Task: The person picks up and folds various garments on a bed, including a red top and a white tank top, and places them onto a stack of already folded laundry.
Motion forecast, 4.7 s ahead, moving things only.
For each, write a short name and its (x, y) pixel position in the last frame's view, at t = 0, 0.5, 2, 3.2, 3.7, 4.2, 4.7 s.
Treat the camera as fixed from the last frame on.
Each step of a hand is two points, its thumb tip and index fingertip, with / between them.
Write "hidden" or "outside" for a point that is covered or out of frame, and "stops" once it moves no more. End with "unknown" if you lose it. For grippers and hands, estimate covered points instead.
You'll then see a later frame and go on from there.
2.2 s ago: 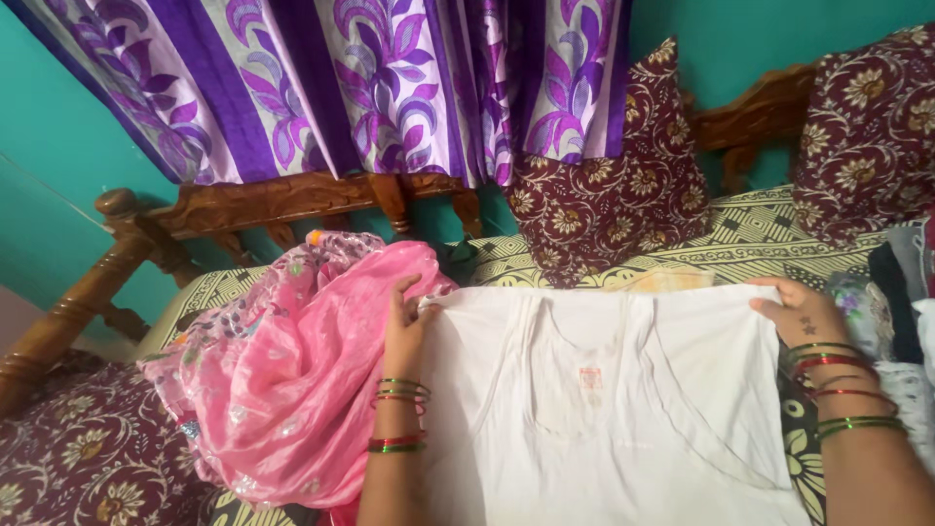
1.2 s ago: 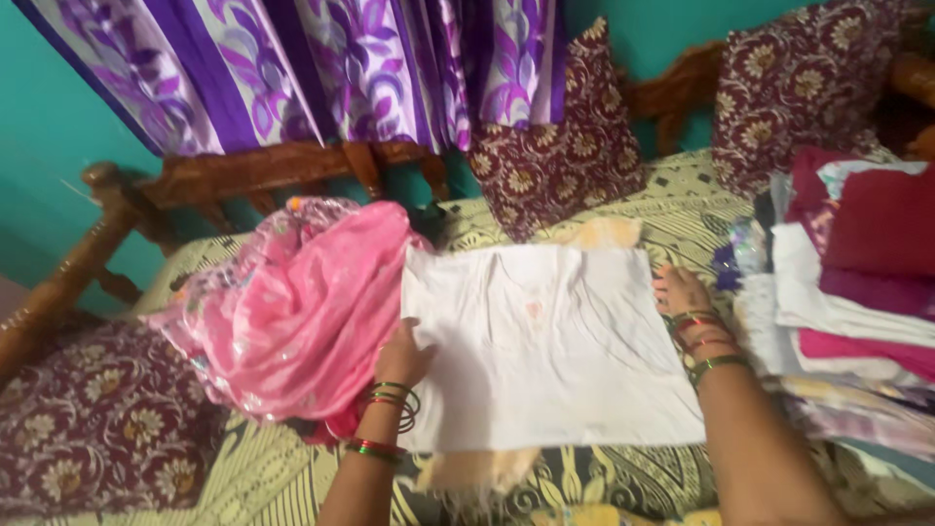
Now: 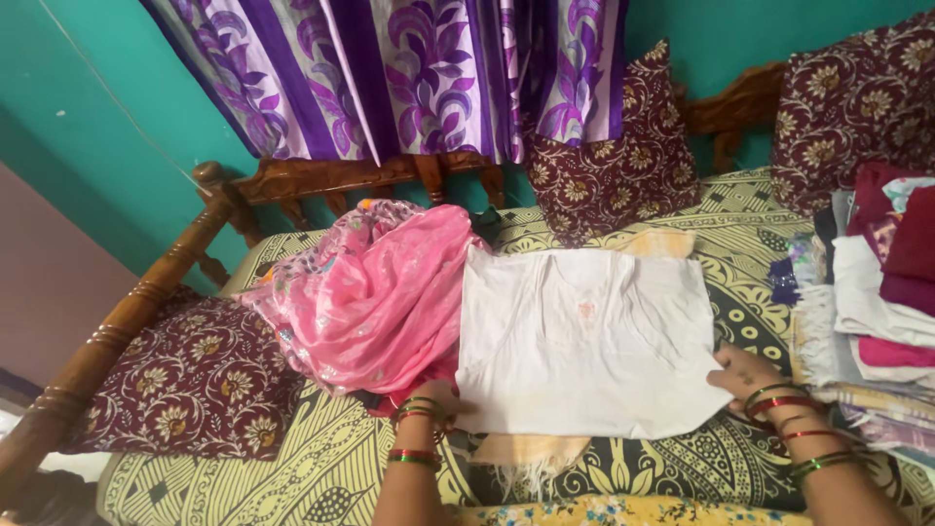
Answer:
white tank top: (587, 345) (587, 328) (573, 311) (612, 342) (636, 170) (586, 351) (569, 336)
left hand: (476, 409)/(455, 417) (543, 339)/(535, 328) (581, 335)/(587, 311) (466, 272)/(454, 255) (508, 167)/(507, 153) (548, 403)/(546, 389) (549, 351)/(523, 319)
right hand: (707, 377)/(715, 370) (634, 333)/(648, 305) (610, 344)/(614, 319) (746, 291)/(768, 261) (777, 158)/(766, 146) (671, 388)/(660, 368) (591, 346)/(591, 312)

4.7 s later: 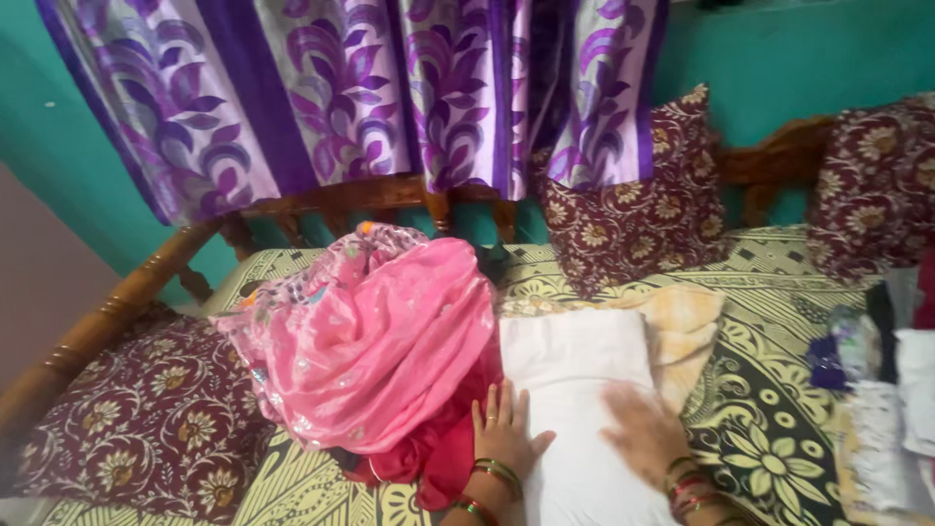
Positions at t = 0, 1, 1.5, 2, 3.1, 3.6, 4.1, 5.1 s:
white tank top: (579, 416) (589, 425) (588, 435) (586, 424) (572, 430) (570, 426) (569, 417) (569, 412)
left hand: (554, 433)/(524, 389) (517, 410)/(523, 390) outside/(576, 507) (549, 516)/(557, 505) (495, 391)/(506, 400) (521, 473)/(523, 459) (514, 446)/(513, 414) (557, 427)/(552, 400)
right hand: (604, 432)/(605, 388) (678, 460)/(673, 418) (655, 497)/(666, 425) (682, 486)/(658, 475) (648, 413)/(635, 412) (639, 446)/(621, 429) (633, 440)/(631, 394) (589, 405)/(591, 373)

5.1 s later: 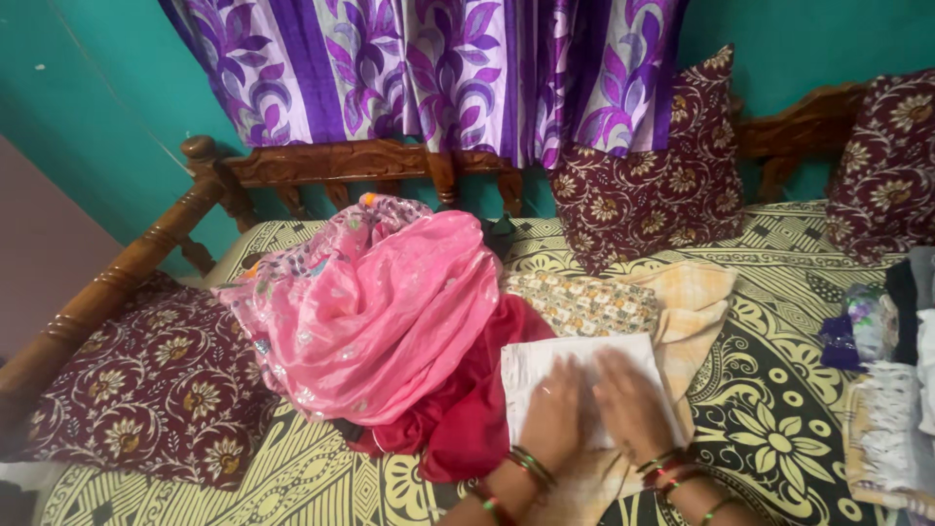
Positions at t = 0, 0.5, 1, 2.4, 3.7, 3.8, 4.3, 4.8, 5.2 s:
white tank top: (589, 392) (595, 402) (595, 402) (610, 410) (623, 412) (628, 409) (671, 433) outside outside
left hand: (573, 406)/(569, 379) (571, 419)/(536, 374) (521, 386)/(503, 351) (545, 392)/(545, 390) (589, 449)/(586, 403) (598, 439)/(591, 399) (656, 443)/(638, 380) (841, 395)/(827, 304) outside
right hand: (607, 385)/(610, 353) (654, 376)/(683, 348) (651, 370)/(671, 346) (650, 350)/(646, 348) (673, 412)/(690, 388) (675, 426)/(685, 403) (636, 485)/(626, 446) outside outside

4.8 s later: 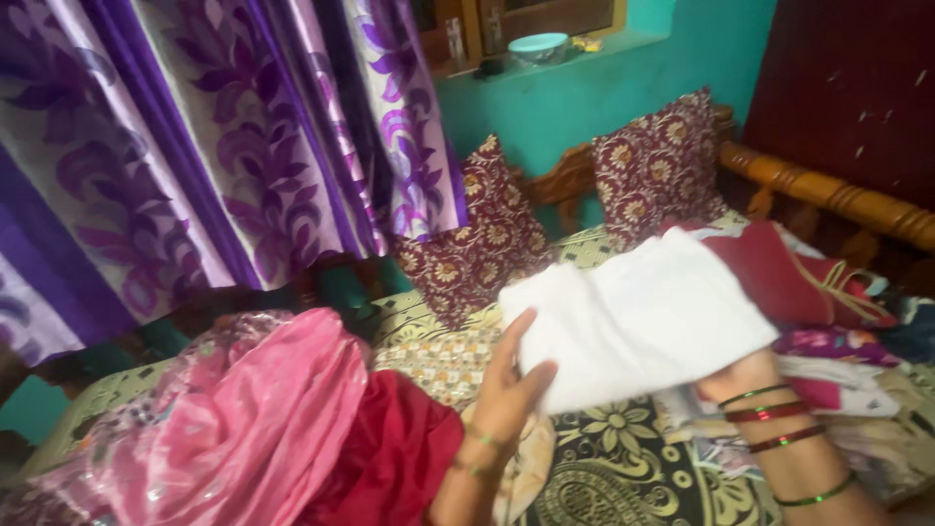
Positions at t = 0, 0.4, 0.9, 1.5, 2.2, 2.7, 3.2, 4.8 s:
white tank top: (636, 321) (772, 264) (792, 283) (786, 279) (786, 279) hidden hidden hidden
red dress with white piping: (387, 453) (387, 453) (387, 453) (387, 453) (355, 478) (386, 454) (445, 390) (458, 395)
left hand: (556, 371)/(537, 311) (704, 286)/(680, 244) (721, 289)/(704, 267) (525, 369)/(511, 335) (421, 488)/(414, 463) (474, 471)/(470, 460) (465, 475)/(447, 440) (440, 478)/(427, 438)
right hand: (710, 294)/(673, 271) (872, 270)/(869, 244) (893, 311)/outside (630, 324)/(640, 284) (478, 468)/(462, 440) (473, 448)/(457, 415) (556, 321)/(543, 312) (542, 343)/(551, 340)

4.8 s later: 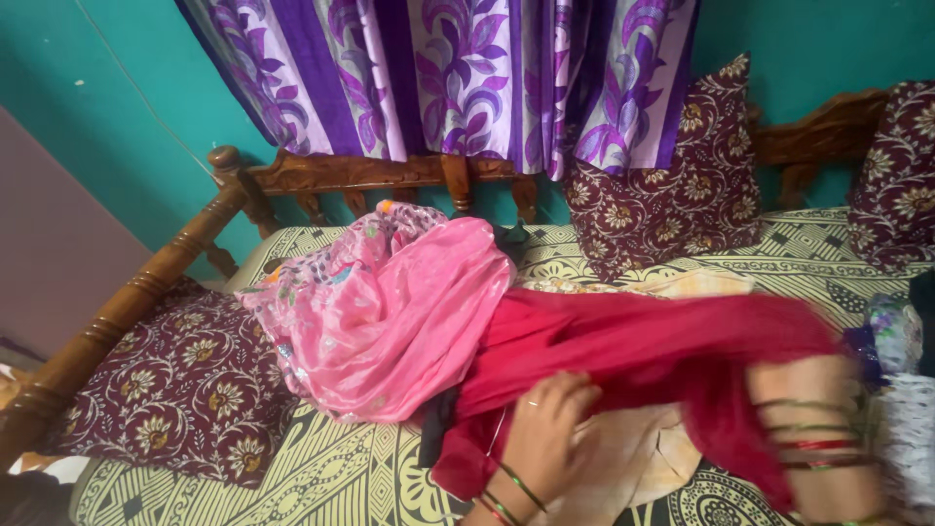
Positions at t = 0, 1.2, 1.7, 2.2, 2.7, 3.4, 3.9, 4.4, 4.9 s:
red dress with white piping: (643, 358) (700, 332) (702, 374) (683, 369) (684, 381) (697, 382) (652, 397) (628, 409) (646, 423)
left hand: (593, 436)/(593, 391) (557, 407)/(554, 358) (541, 445)/(533, 412) (502, 370)/(487, 344) (498, 427)/(493, 411) (565, 399)/(567, 395) (576, 386)/(608, 388) (513, 356)/(492, 324) (527, 368)/(523, 352)
right hand: (752, 327)/(761, 327) (804, 319)/(851, 292) (659, 380)/(652, 359) (680, 481)/(641, 387) (691, 419)/(670, 410) (708, 357)/(742, 346) (687, 364)/(672, 329) (730, 358)/(728, 331) (739, 355)/(728, 339)

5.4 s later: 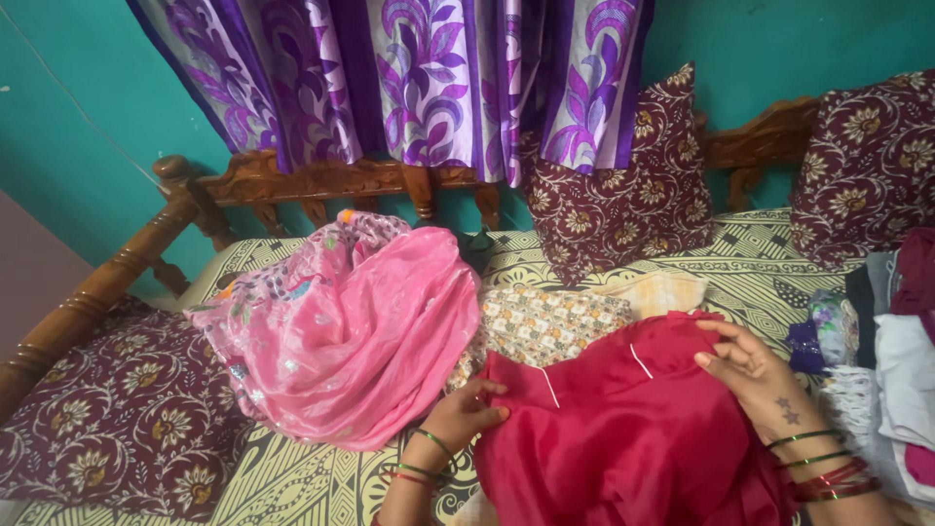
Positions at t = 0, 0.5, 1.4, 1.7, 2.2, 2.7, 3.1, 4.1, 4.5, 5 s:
red dress with white piping: (621, 435) (623, 432) (616, 230) (604, 337) (606, 358) (604, 356) (606, 362) (604, 357) stops
left hand: (505, 415)/(506, 394) (494, 379)/(492, 361) (505, 298)/(497, 284) (514, 431)/(505, 427) (515, 475)/(507, 449) (517, 430)/(500, 395) (513, 443)/(517, 403) (507, 439)/(513, 406) (561, 480)/(559, 452) (538, 458)/(551, 450)
right hand: (702, 365)/(697, 330) (701, 388)/(694, 355) (812, 318)/(807, 298) (723, 433)/(714, 420) (704, 415)/(710, 410) (708, 383)/(738, 343) (710, 364)/(703, 367) (682, 397)/(676, 364) (649, 456)/(643, 429) (677, 495)/(658, 458)

